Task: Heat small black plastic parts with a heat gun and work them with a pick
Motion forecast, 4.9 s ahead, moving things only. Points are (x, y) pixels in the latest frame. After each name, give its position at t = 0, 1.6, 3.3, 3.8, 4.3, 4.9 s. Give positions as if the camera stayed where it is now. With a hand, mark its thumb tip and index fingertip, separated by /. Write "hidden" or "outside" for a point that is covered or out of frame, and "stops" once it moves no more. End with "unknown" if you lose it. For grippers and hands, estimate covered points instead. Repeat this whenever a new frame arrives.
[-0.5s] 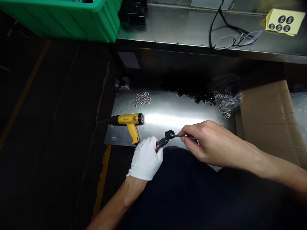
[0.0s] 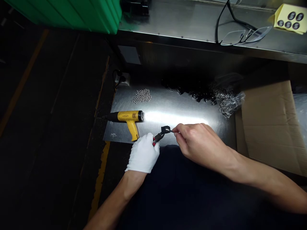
red and black pliers: (157, 138) hidden (165, 134) (165, 136) stops
thin metal pick: (175, 132) (170, 119) hidden hidden (171, 134) (176, 129)
right hand: (180, 132)/(180, 138) (174, 120)/(173, 121) unknown

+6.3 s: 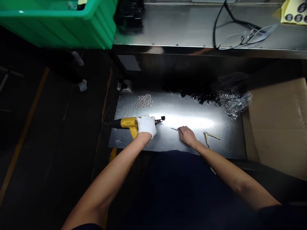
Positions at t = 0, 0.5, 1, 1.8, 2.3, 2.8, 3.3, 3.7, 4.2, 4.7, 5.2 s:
red and black pliers: (157, 121) (159, 118) (160, 119) (160, 154) (157, 166) (160, 171) (169, 173) (169, 171) (170, 171) (170, 171) (170, 168)
thin metal pick: (176, 129) (176, 130) (176, 130) (182, 136) (180, 153) (183, 157) (188, 157) (184, 156) (185, 156) (184, 156) (181, 155)
small black plastic part: (163, 118) (163, 118) (163, 118) (170, 143) (167, 153) (170, 155) (173, 158) (174, 155) (175, 155) (175, 154) (173, 151)
left hand: (153, 127)/(153, 122) (160, 118)/(158, 115) (163, 122)/(160, 119) (161, 157)/(166, 154) (155, 169)/(162, 165) (158, 177)/(160, 176) (166, 180)/(166, 179) (168, 179)/(167, 179) (168, 178)/(166, 179) (169, 178)/(167, 180) (169, 175)/(167, 178)
right hand: (178, 134)/(178, 130) (177, 134)/(177, 130) (177, 134)/(177, 130) (190, 138)/(185, 138) (189, 156)/(183, 155) (191, 162)/(185, 163) (192, 161)/(187, 162) (189, 159)/(185, 161) (191, 158)/(187, 160) (190, 158)/(185, 159) (186, 160)/(181, 158)

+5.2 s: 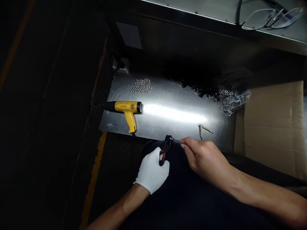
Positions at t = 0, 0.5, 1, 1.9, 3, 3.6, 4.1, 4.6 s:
red and black pliers: (164, 154) (161, 154) (163, 161) (169, 165) (165, 158) (177, 156) (207, 159) (225, 159)
thin metal pick: (178, 141) (179, 144) (187, 149) (199, 154) (189, 148) (211, 151) (246, 169) (269, 199)
small black plastic part: (169, 139) (165, 139) (173, 148) (182, 156) (176, 149) (188, 147) (214, 155) hidden
left hand: (162, 161)/(161, 163) (159, 159)/(158, 161) (158, 165)/(158, 166) (164, 168)/(165, 169) (162, 163)/(164, 163) (173, 162)/(177, 159) (203, 164)/(209, 164) (221, 164)/(222, 162)
right hand: (183, 146)/(178, 145) (181, 148)/(175, 144) (192, 154)/(187, 154) (205, 156)/(201, 159) (197, 149)/(192, 152) (219, 154)/(212, 155) (256, 175)/(246, 174) (276, 205)/(267, 201)

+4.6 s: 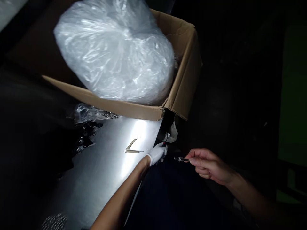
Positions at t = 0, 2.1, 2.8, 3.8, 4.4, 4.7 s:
red and black pliers: (165, 144) outside (83, 212) (72, 183) (74, 178) (75, 176)
thin metal pick: (185, 160) hidden (128, 173) stops
left hand: (167, 153)/(166, 150) outside (93, 212)/(91, 211) (82, 181)/(79, 185) (85, 179)/(84, 181) (84, 177)/(84, 180)
right hand: (189, 160)/(187, 163) outside (131, 176)/(132, 170) stops

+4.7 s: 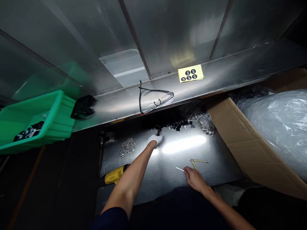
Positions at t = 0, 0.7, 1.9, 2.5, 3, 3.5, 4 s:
red and black pliers: (158, 133) (159, 134) (159, 169) (145, 208) (142, 221) (143, 223) (140, 227)
thin metal pick: (181, 169) (181, 169) (187, 177) stops
small black plastic part: hidden hidden (165, 154) (150, 187) (146, 199) (146, 202) (139, 207)
left hand: (161, 139)/(158, 139) (163, 140)/(160, 141) (165, 181)/(167, 175) outside/(155, 203) outside/(153, 212) outside/(152, 227) (145, 226)/outside
right hand: (182, 174)/(183, 171) (183, 174)/(183, 171) (175, 164)/(171, 152) (149, 203)/(145, 182) (146, 215)/(137, 198) (146, 218)/(137, 204) (137, 223)/(128, 210)

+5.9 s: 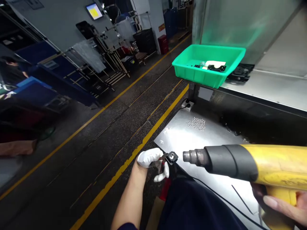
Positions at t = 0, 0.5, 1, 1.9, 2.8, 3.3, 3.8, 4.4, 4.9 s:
yellow heat gun: (266, 166) (277, 162) (276, 161) (278, 167) (279, 168) (279, 167) stops
red and black pliers: (162, 159) (169, 155) (173, 156) (172, 161) (173, 160) stops
small black plastic part: (172, 157) (181, 156) (185, 156) (184, 161) (185, 160) stops
left hand: (161, 154)/(166, 176) (173, 151)/(168, 167) (170, 151)/(173, 174) (169, 155)/(171, 181) (169, 154)/(174, 180) (170, 154)/(175, 180) stops
right hand: (261, 193)/(262, 185) (271, 193)/(268, 189) (278, 197)/(272, 194) (274, 201)/(270, 198) (276, 203)/(268, 199) (277, 204)/(269, 198) (277, 201)/(270, 196) (280, 203)/(272, 197) (279, 202)/(271, 196)

